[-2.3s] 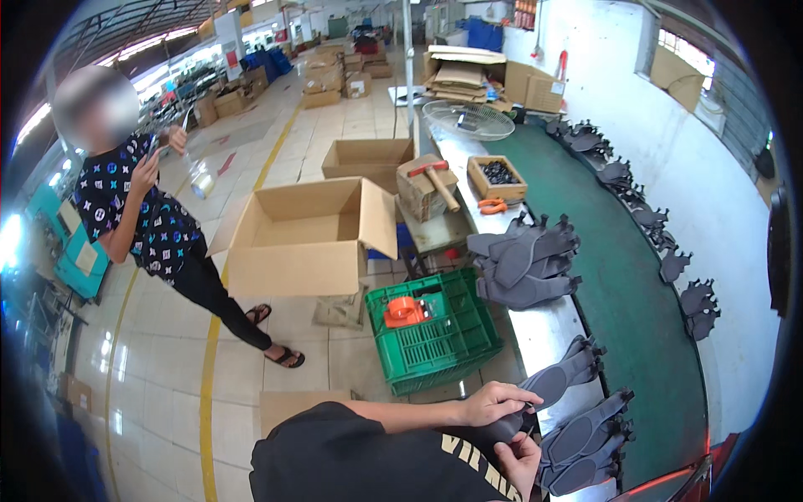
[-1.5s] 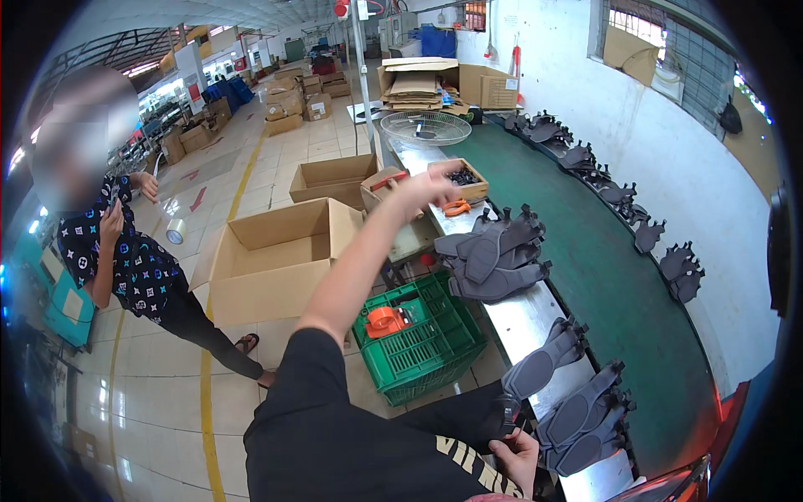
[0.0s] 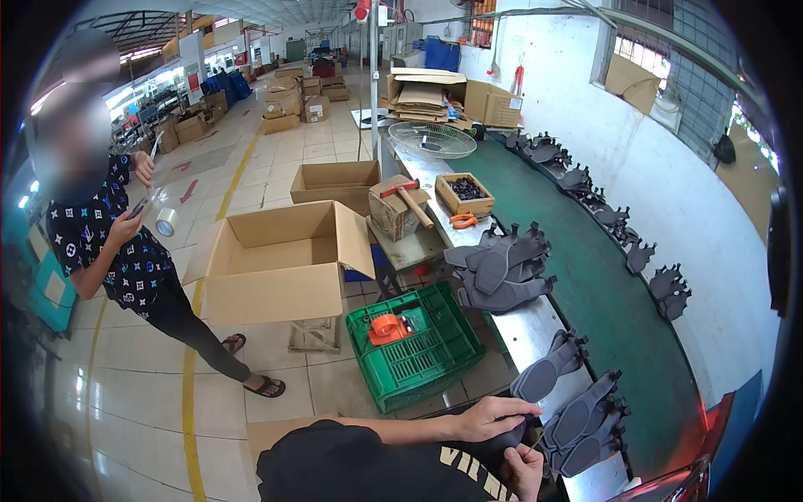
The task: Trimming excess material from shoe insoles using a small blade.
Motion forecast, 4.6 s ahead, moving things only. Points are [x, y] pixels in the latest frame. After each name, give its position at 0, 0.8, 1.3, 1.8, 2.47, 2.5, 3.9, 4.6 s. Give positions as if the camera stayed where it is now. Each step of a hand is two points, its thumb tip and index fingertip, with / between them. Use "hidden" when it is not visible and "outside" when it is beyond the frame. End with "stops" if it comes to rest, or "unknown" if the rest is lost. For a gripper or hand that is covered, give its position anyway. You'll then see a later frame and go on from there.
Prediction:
dark gray heeled shoe sole: [499, 443] [501, 449] [517, 459] [521, 473] [520, 462] [519, 461] [574, 467] [543, 389]
small thin metal blade: [533, 444] [515, 455] hidden hidden hidden hidden [581, 480] [598, 478]
left hand: [520, 419]/[540, 409] [511, 427]/[534, 419] [534, 444]/[551, 443] [551, 463]/[566, 463] [553, 449]/[557, 446] [552, 447]/[556, 444] [561, 466]/[578, 441] [550, 386]/[562, 387]
right hand: [506, 447]/[509, 458] [493, 458]/[495, 466] [506, 469]/[503, 482] [516, 487]/[510, 496] [518, 481]/[515, 480] [517, 479]/[514, 479] [569, 471]/[562, 477] [597, 474]/[605, 465]

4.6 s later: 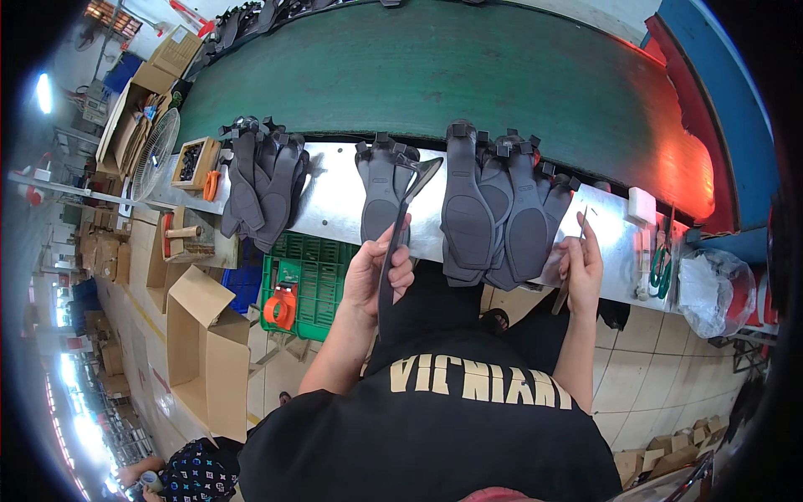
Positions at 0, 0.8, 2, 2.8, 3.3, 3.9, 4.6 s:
dark gray heeled shoe sole: [395, 236] [295, 199] [280, 195] stops
dark gray heeled shoe sole: [465, 208] [465, 208] [468, 214] [454, 276] [457, 293] [476, 323] [493, 326]
small thin metal blade: [578, 241] [574, 241] [586, 275] [467, 321] [508, 320] [505, 316] [532, 315]
left hand: [382, 244]/[408, 218] [280, 203]/[264, 185] [462, 145]/[465, 120] [480, 294]/[484, 249] [486, 316]/[487, 269] [500, 357]/[505, 299] [501, 352]/[520, 303]
right hand: [572, 240]/[573, 218] [574, 240]/[575, 217] [578, 266]/[576, 254] [468, 341]/[469, 324] [519, 340]/[508, 316] [514, 330]/[515, 286] [514, 327]/[528, 285]

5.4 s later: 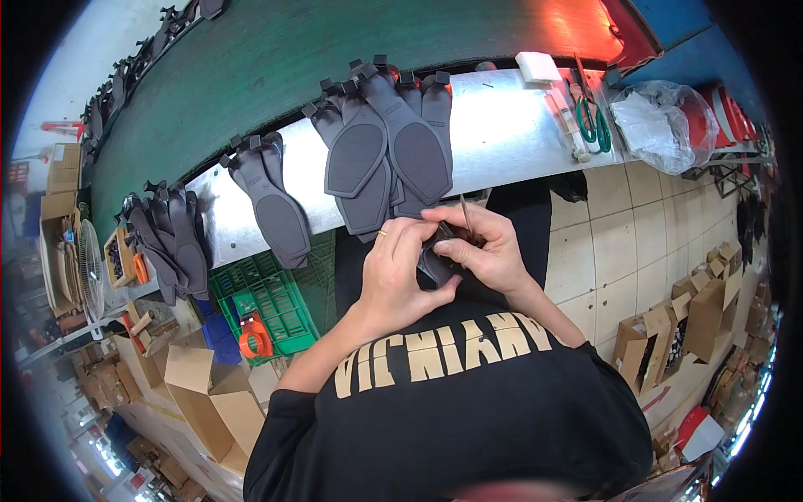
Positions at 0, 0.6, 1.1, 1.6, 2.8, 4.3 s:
dark gray heeled shoe sole: [435, 260] [434, 255] [402, 245] [403, 243] [428, 233] [390, 248]
small thin metal blade: [467, 218] [466, 214] [427, 204] [430, 205] [459, 181] [422, 189]
left hand: [450, 276]/[434, 231] [452, 267]/[431, 222] [429, 269]/[418, 214] [426, 265]/[419, 218] [451, 265]/[414, 208] [383, 210]/[394, 189]
right hand: [438, 250]/[428, 214] [442, 229]/[427, 205] [411, 235]/[401, 198] [416, 225]/[402, 199] [442, 203]/[422, 180] [397, 218]/[401, 221]

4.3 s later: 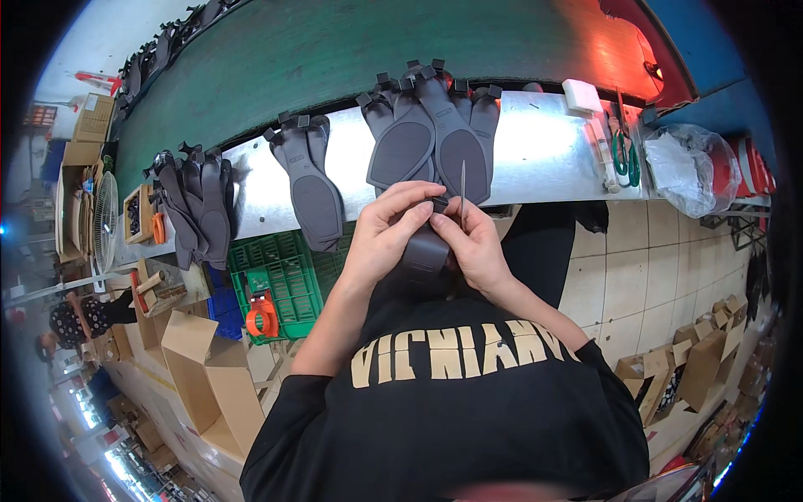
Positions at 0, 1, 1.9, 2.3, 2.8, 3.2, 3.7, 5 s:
dark gray heeled shoe sole: [425, 246] [410, 255] [409, 256] [413, 252] [403, 236] [413, 232] [385, 210] [208, 228]
small thin metal blade: [463, 195] [458, 198] [458, 202] [456, 201] [448, 193] [470, 197] [517, 115] [552, 120]
left hand: [425, 208]/[437, 190] [417, 211]/[426, 189] [416, 215]/[426, 194] [417, 212]/[428, 197] [440, 263]/[428, 197] [449, 254]/[439, 221] [435, 228]/[421, 182] [346, 183]/[283, 153]
right hand: [436, 218]/[438, 221] [427, 219]/[433, 222] [428, 227]/[431, 229] [428, 226]/[430, 229] [431, 218]/[437, 208] [463, 218]/[457, 181] [519, 140]/[505, 125] [552, 124]/[550, 106]

